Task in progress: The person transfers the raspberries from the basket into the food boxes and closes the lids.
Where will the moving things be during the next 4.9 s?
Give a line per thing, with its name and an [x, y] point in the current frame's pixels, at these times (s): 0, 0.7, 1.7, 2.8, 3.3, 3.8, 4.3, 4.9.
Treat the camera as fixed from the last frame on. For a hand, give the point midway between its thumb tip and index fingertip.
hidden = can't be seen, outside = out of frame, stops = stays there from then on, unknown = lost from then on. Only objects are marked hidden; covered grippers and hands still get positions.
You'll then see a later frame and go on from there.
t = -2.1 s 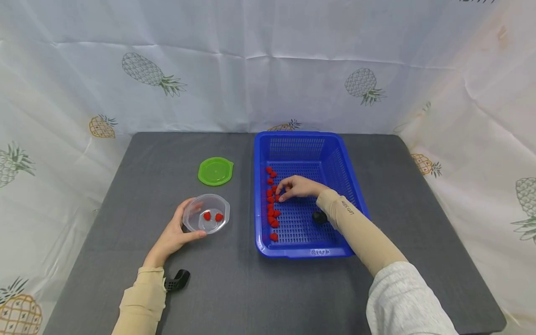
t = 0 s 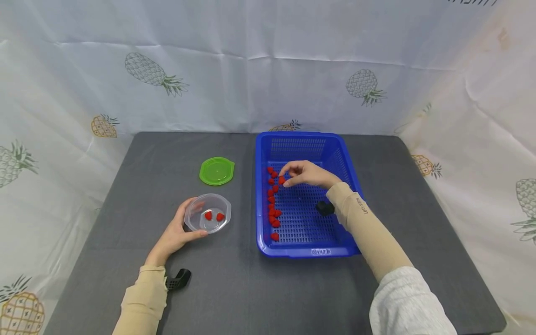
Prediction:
red raspberry: [281, 181] [273, 178] [241, 177] [196, 190] [194, 196] [199, 201] [202, 206] [203, 207]
right hand: [282, 181] [274, 179] [241, 178] [194, 191] [191, 197] [195, 203] [199, 209] [201, 211]

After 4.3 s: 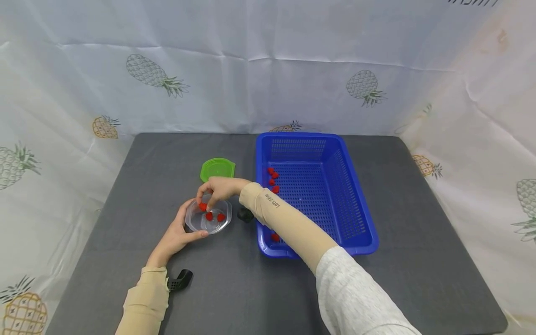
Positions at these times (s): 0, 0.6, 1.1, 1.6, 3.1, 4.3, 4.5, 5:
red raspberry: [203, 207] [204, 208] [210, 209] [214, 209] stops
right hand: [200, 209] [201, 211] [207, 212] [208, 210] [216, 188] [267, 191] [270, 190] [273, 188]

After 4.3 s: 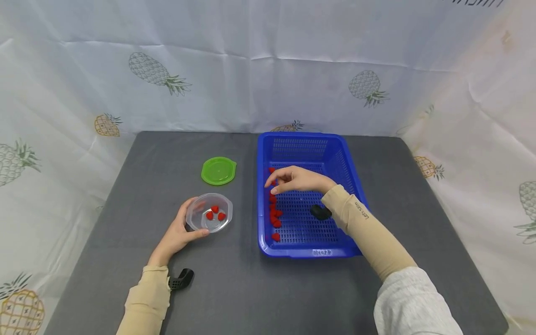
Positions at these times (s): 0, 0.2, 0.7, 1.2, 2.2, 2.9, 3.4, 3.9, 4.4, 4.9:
red raspberry: [276, 188] [276, 188] [276, 188] [276, 188] [277, 187] [279, 183] [284, 174] [285, 165] [270, 166] [251, 166]
right hand: [269, 190] [272, 189] [274, 188] [277, 187] [276, 190] [278, 188] [283, 177] [284, 166] [269, 167] [249, 166]

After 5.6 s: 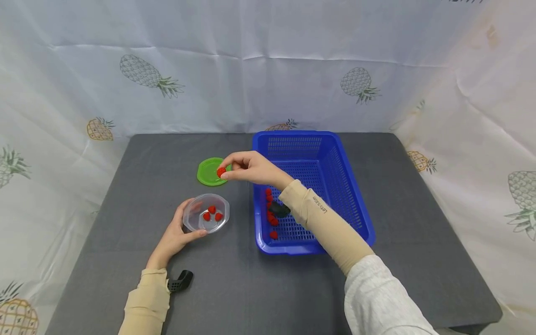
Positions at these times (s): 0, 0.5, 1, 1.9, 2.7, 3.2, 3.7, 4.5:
red raspberry: [221, 172] [200, 184] [191, 188] [198, 202] [203, 205] [198, 214] [199, 215] [206, 222]
right hand: [218, 175] [197, 188] [190, 191] [194, 205] [201, 209] [196, 219] [197, 218] [201, 220]

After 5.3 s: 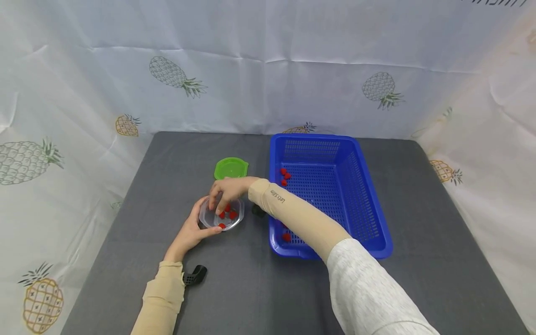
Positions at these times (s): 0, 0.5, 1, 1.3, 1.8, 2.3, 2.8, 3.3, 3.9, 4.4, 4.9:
right hand: [212, 213] [208, 204] [215, 194] [228, 183] [255, 171] [276, 166] [285, 172] [286, 180] [284, 183] stops

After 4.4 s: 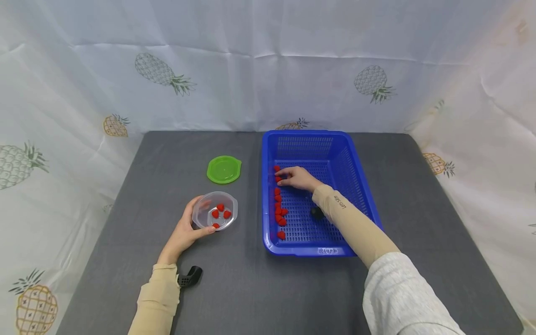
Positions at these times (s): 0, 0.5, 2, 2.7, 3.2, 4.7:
red raspberry: [278, 179] [278, 180] [283, 171] [277, 166] [266, 167] [216, 174]
right hand: [276, 180] [276, 182] [284, 174] [278, 168] [268, 168] [216, 176]

